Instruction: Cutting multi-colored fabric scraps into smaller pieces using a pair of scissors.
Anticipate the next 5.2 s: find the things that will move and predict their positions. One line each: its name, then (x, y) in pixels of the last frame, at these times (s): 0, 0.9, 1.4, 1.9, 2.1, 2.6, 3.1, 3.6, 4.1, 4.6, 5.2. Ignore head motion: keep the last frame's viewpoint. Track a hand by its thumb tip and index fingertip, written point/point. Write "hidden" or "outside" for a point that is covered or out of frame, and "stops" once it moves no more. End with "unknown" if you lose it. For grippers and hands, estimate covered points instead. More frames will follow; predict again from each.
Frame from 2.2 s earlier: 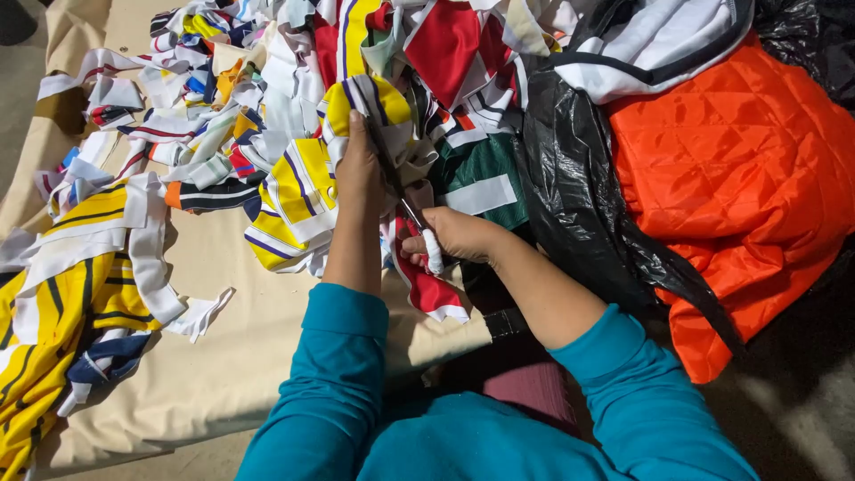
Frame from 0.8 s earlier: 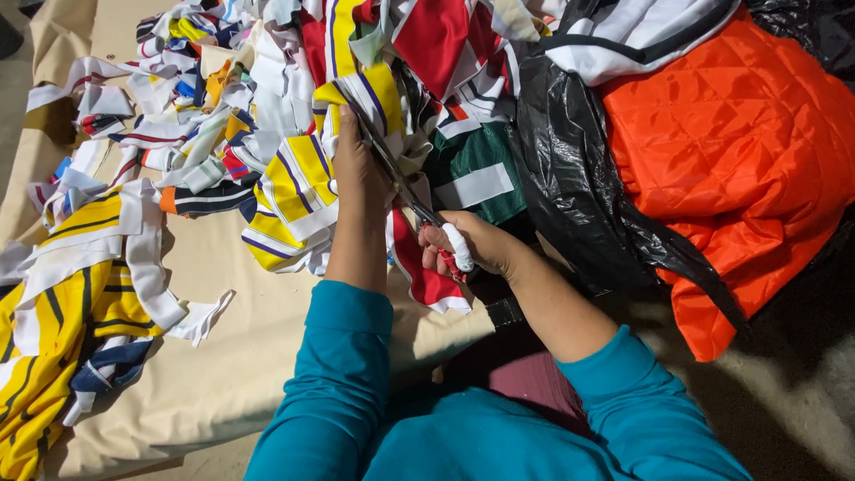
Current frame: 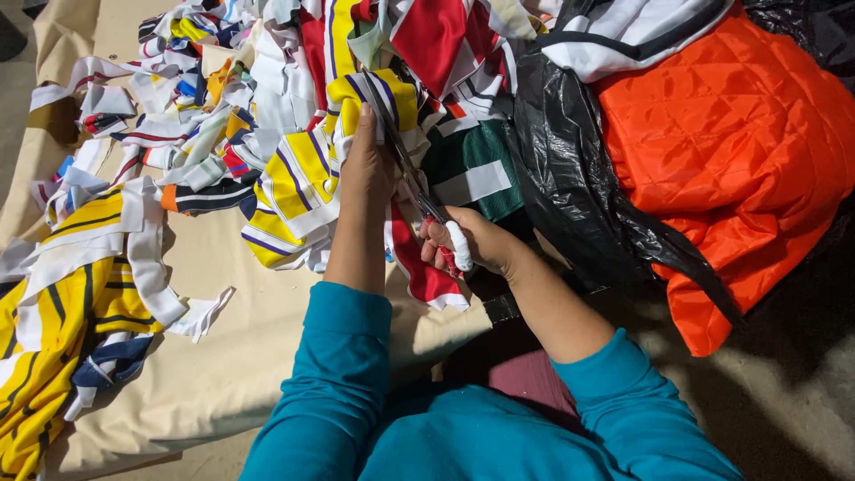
left hand: (366, 90)/(367, 99) (371, 99)/(368, 109) (389, 99)/(381, 109) (356, 97)/(373, 93) (332, 105)/(345, 95) (339, 85)/(351, 110) (373, 87)/(368, 100) (356, 104)/(363, 119) (366, 113)/(368, 124) (388, 117)/(381, 117) (358, 102)/(358, 108)
right hand: (421, 222)/(423, 235) (421, 216)/(426, 232) (423, 218)/(425, 231) (414, 232)/(428, 240) (415, 241)/(424, 246) (411, 233)/(423, 250) (418, 220)/(424, 235) (415, 222)/(423, 234) (414, 221)/(424, 229) (411, 220)/(423, 230) (408, 239)/(412, 245)

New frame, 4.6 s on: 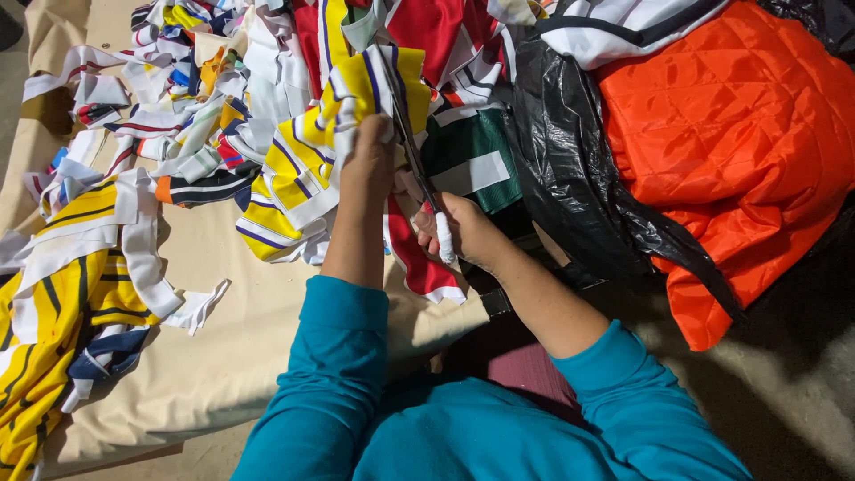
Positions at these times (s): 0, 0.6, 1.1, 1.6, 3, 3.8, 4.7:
large scissors with white-wrapped handle: (415, 163) (403, 180) (408, 172) (409, 172) (414, 164) (396, 174) (406, 162)
yellow fabric with purple and white stripes: (323, 139) (312, 139) (317, 141) (320, 140) (320, 142) (307, 148) (321, 139)
left hand: (384, 106)/(378, 106) (353, 90)/(354, 96) (356, 81)/(355, 90) (349, 90)/(355, 103) (318, 139)/(352, 128) (327, 72)/(331, 89) (357, 83)/(354, 98)
right hand: (408, 211)/(420, 222) (405, 231)/(408, 236) (410, 214)/(415, 225) (410, 217)/(412, 226) (410, 202)/(421, 219) (403, 224)/(416, 229) (405, 210)/(415, 218)

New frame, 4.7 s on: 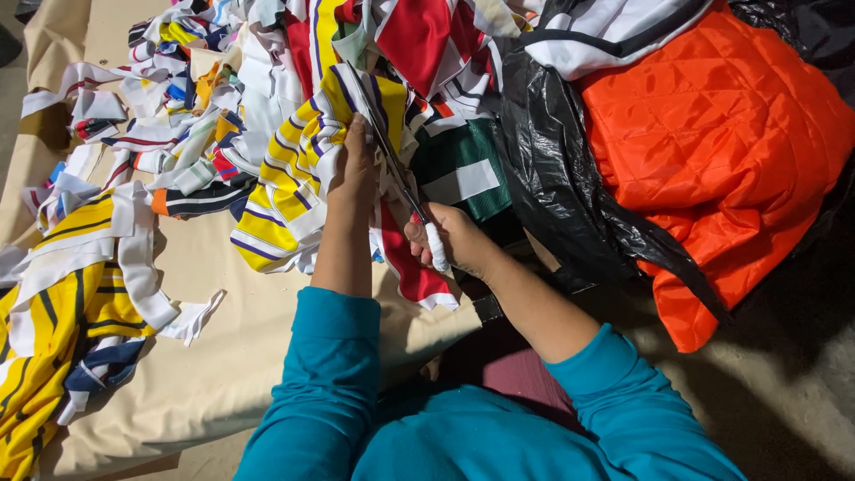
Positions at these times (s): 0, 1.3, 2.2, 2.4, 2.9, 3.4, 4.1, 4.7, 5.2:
large scissors with white-wrapped handle: (401, 176) (399, 184) (403, 180) (400, 189) (396, 194) (399, 181) (405, 180) (399, 193) (397, 185)
yellow fabric with purple and white stripes: (315, 155) (315, 160) (318, 155) (313, 159) (310, 158) (315, 158) (318, 158) (301, 169) (315, 159)
left hand: (350, 100)/(348, 113) (352, 98)/(345, 115) (361, 124)/(358, 127) (347, 106)/(355, 110) (343, 116)/(338, 118) (364, 130)/(347, 134) (345, 145)/(344, 141) (311, 107)/(323, 94) (349, 114)/(345, 126)

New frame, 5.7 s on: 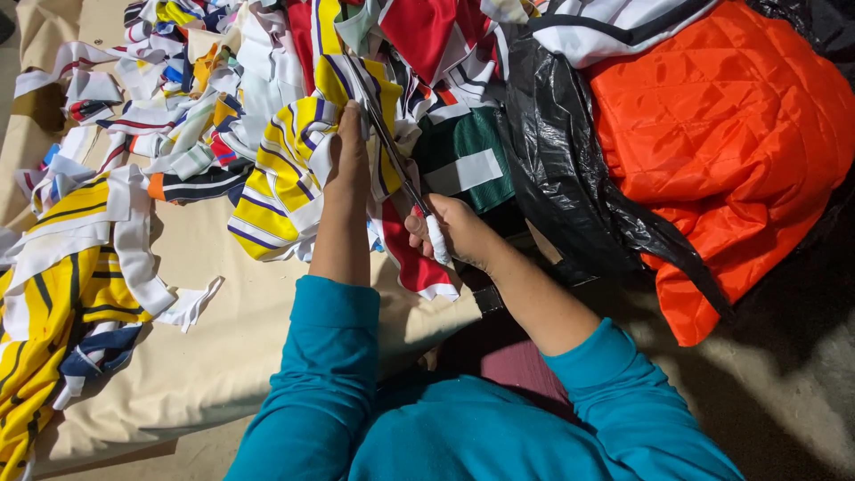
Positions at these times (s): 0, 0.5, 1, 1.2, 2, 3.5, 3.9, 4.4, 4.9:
large scissors with white-wrapped handle: (401, 167) (400, 164) (385, 183) (388, 178) (400, 166) (393, 171) (395, 169) (403, 162) (397, 166)
yellow fabric with purple and white stripes: (314, 143) (316, 144) (298, 152) (303, 148) (318, 148) (313, 145) (314, 146) (319, 145) (307, 154)
left hand: (359, 122)/(340, 124) (359, 116)/(351, 120) (317, 93)/(317, 91) (323, 87)/(334, 86) (374, 94)/(355, 103) (349, 99)/(349, 111) (354, 97)/(350, 108) (373, 100)/(359, 112) (324, 96)/(332, 84)
right hand: (398, 218)/(410, 224) (400, 219)/(411, 222) (397, 240)/(411, 239) (395, 230)/(405, 239) (401, 218)/(409, 225) (398, 224)/(408, 230) (399, 220)/(407, 229) (402, 214)/(412, 222) (408, 232)/(412, 225)

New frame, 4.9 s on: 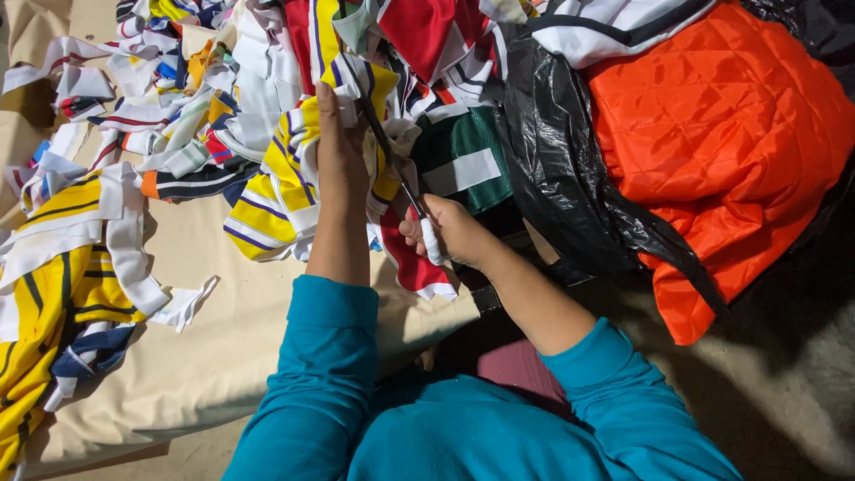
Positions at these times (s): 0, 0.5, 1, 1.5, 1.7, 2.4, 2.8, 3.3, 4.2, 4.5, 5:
left hand: (323, 92)/(330, 80) (347, 92)/(353, 93) (331, 88)/(335, 84) (340, 95)/(342, 96) (339, 99)/(339, 95) (324, 86)/(335, 90) (340, 95)/(334, 98) (371, 98)/(365, 98) (364, 99)/(361, 102) (312, 88)/(335, 71) (355, 94)/(352, 94)
right hand: (404, 229)/(409, 222) (400, 216)/(410, 228) (392, 225)/(404, 229) (398, 222)/(399, 229) (396, 220)/(403, 228) (397, 224)/(404, 235) (400, 220)/(399, 226) (400, 217)/(404, 219) (399, 211)/(409, 221) (401, 225)/(409, 226) (400, 214)/(403, 219)

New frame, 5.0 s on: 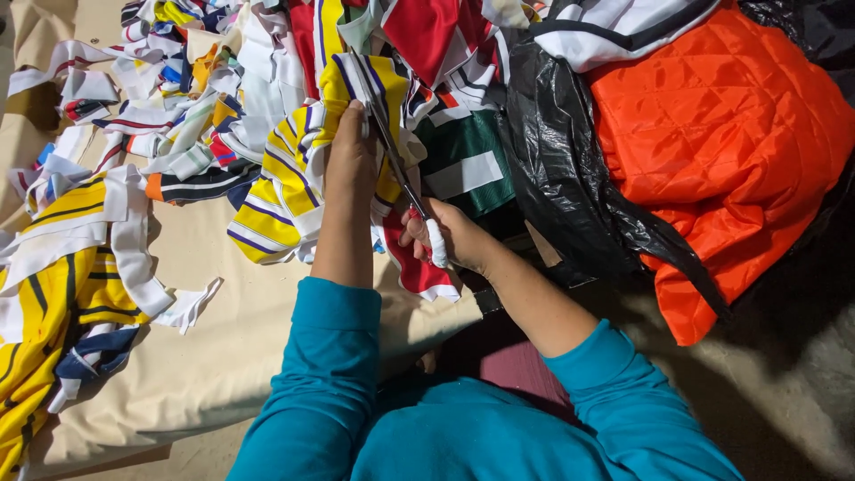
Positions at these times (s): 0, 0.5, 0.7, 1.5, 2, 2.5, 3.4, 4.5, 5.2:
large scissors with white-wrapped handle: (398, 168) (399, 164) (398, 163) (413, 159) (393, 177) (398, 162) (387, 184) (398, 176) (397, 171)
yellow fabric with purple and white stripes: (314, 143) (314, 142) (313, 143) (311, 121) (292, 137) (296, 131) (288, 140) (297, 142) (296, 141)
left hand: (357, 97)/(354, 97) (366, 100)/(355, 95) (362, 102)/(358, 97) (360, 123)/(331, 111) (324, 95)/(317, 92) (330, 111)/(318, 124) (298, 88)/(309, 89) (312, 96)/(330, 91) (314, 96)/(325, 93)
right hand: (401, 215)/(404, 221) (403, 213)/(410, 222) (402, 213)/(409, 228) (409, 214)/(421, 214) (397, 236)/(414, 227) (400, 224)/(413, 218) (398, 238)/(410, 238) (403, 219)/(402, 226) (398, 216)/(404, 237)

